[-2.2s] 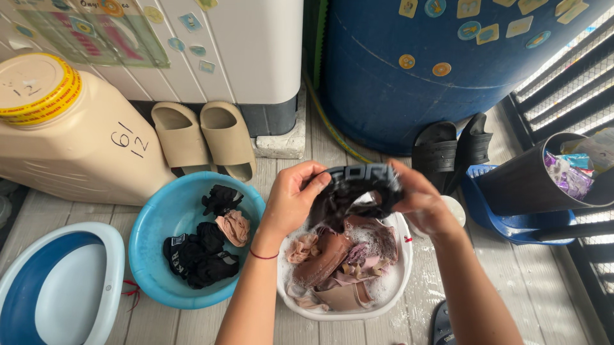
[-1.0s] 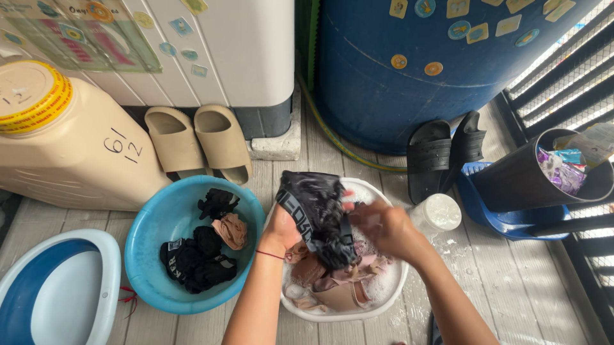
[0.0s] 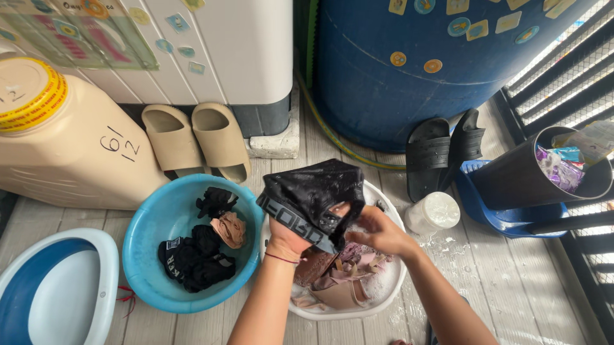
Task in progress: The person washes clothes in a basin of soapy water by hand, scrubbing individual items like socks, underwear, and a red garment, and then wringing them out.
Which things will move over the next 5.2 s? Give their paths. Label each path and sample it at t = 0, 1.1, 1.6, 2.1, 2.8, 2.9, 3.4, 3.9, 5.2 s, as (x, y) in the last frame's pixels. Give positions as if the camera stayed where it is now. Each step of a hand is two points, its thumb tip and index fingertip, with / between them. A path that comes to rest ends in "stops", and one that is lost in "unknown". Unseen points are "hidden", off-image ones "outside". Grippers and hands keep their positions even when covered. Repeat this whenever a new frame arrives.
black underwear with grey lettered waistband: (315, 199) (348, 207) (322, 207) (322, 209) (345, 221) (345, 226) (365, 224) (337, 218) (322, 221)
left hand: (282, 183)/(315, 176) (287, 223)/(297, 211) (259, 185)/(270, 172) (259, 184)/(268, 172) (334, 208)/(347, 215) (335, 206)/(348, 215) (369, 234)/(358, 205) (287, 204)/(312, 208) (332, 259)/(322, 247)
right hand: (351, 239)/(342, 219) (416, 189)/(418, 183) (386, 240)/(384, 213) (375, 222)/(375, 222) (338, 216)/(340, 222) (339, 218)/(341, 225) (377, 209)/(380, 216) (358, 212)/(367, 212) (329, 271)/(340, 248)

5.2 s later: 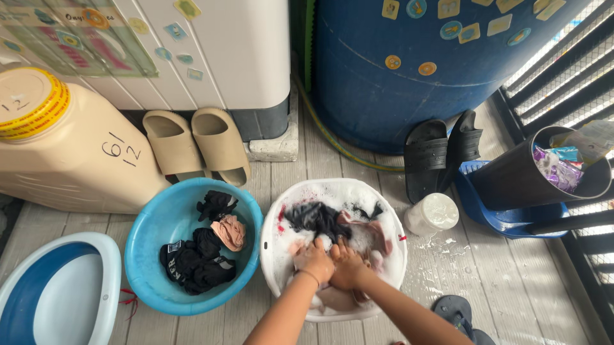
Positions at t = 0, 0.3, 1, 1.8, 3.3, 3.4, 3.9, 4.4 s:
black underwear with grey lettered waistband: (319, 220) (317, 226) (351, 210) (340, 235) (334, 216) (337, 228) (338, 233) (342, 219)
left hand: (329, 259)/(319, 246) (327, 246)/(327, 244) (351, 220)/(341, 213) (321, 213)/(336, 215) (274, 195)/(293, 192) (295, 215)/(319, 212) (328, 215)/(338, 218) (317, 226)/(331, 229)
right hand: (327, 271)/(337, 247) (338, 259)/(341, 260) (367, 213)/(364, 211) (326, 224)/(336, 228) (401, 202)/(388, 198) (379, 208)/(374, 212) (330, 219)/(335, 231) (367, 163)/(369, 167)

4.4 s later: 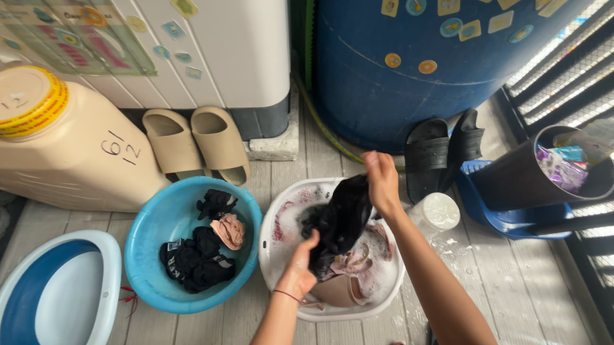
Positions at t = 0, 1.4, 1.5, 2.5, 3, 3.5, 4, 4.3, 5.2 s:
black underwear with grey lettered waistband: (341, 220) (339, 219) (331, 220) (336, 231) (335, 233) (330, 242) (325, 245) (325, 240) (333, 223)
left hand: (316, 227)/(330, 229) (321, 221)/(323, 228) (301, 220)/(298, 220) (283, 212)/(303, 212) (329, 216)/(331, 211) (329, 230)/(328, 208) (307, 245)/(301, 236) (315, 252)/(306, 240) (268, 210)/(278, 208)
right hand: (367, 164)/(370, 168) (347, 193)/(354, 206) (355, 197)/(360, 204) (367, 199)/(363, 203) (330, 208)/(336, 219) (344, 206)/(354, 217) (348, 245)/(351, 233) (335, 257)/(337, 243) (395, 215)/(395, 212)

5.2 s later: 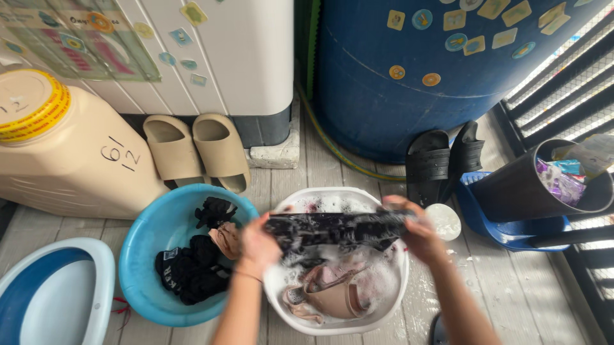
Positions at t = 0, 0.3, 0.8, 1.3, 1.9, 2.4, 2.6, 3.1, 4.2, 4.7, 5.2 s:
black underwear with grey lettered waistband: (334, 231) (336, 235) (334, 244) (346, 233) (325, 231) (341, 249) (342, 250) (353, 230) (331, 234) (335, 243) (335, 238)
left hand: (267, 217)/(278, 214) (309, 234)/(323, 230) (327, 219)/(336, 235) (352, 245)/(341, 237) (272, 213)/(300, 211) (326, 224)/(334, 241) (330, 225)/(335, 245) (341, 214)/(335, 217) (344, 249)/(331, 236) (277, 221)/(300, 216) (338, 234)/(328, 219)
right hand: (397, 224)/(397, 221) (309, 263)/(327, 264) (332, 210)/(342, 226) (365, 246)/(368, 229) (371, 215)/(366, 213) (334, 228)/(337, 232) (338, 215)/(345, 221) (368, 199)/(370, 193) (355, 246)/(357, 244) (364, 221)/(367, 223) (329, 236)/(333, 236)

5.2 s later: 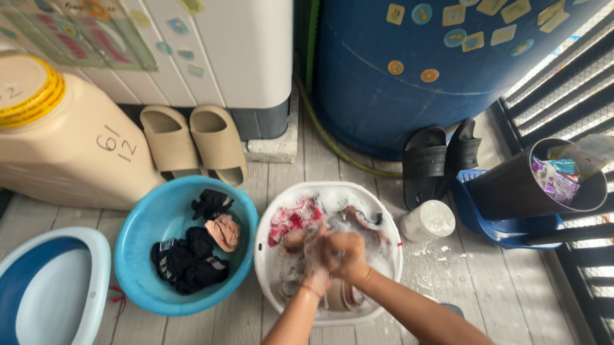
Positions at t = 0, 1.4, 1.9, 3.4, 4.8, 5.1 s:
black underwear with grey lettered waistband: (334, 241) (319, 257) (345, 256) (318, 222) (342, 231) (324, 224)
left hand: (337, 238)/(328, 223) (294, 245)/(314, 246) (345, 245)/(344, 242) (301, 195)/(310, 192) (341, 238)/(338, 235) (336, 237)/(328, 210)
right hand: (328, 238)/(332, 239) (324, 265)/(333, 273) (347, 248)/(345, 259) (336, 212)/(337, 213) (341, 262)/(343, 245) (344, 252)/(340, 248)

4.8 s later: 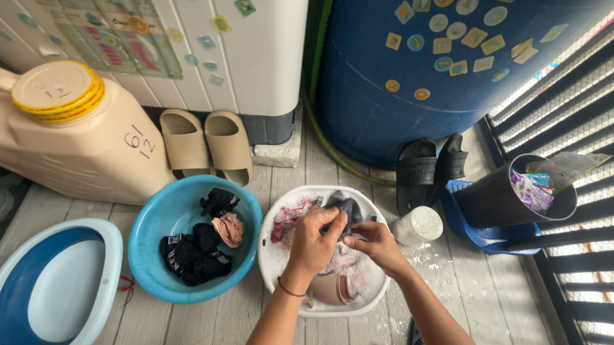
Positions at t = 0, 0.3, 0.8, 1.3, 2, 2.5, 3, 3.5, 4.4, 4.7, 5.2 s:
black underwear with grey lettered waistband: (343, 213) (326, 207) (346, 218) (327, 227) (331, 231) (337, 216) (326, 208) (333, 216) (319, 228) (325, 222) (339, 208)
left hand: (344, 215)/(341, 214) (339, 217)/(331, 194) (336, 237)/(321, 206) (270, 199)/(284, 194) (333, 220)/(335, 218) (351, 224)/(341, 205) (267, 177)/(278, 176) (328, 216)/(338, 210) (313, 246)/(308, 233) (317, 251)/(315, 246) (347, 205)/(339, 195)
right hand: (342, 242)/(343, 229) (344, 234)/(341, 232) (358, 223)/(353, 219) (390, 225)/(390, 220) (339, 212)/(338, 212) (347, 219)/(353, 219) (379, 217)/(376, 209) (333, 215)/(332, 218) (333, 248)/(335, 246) (332, 253)/(336, 252) (355, 205)/(354, 199)

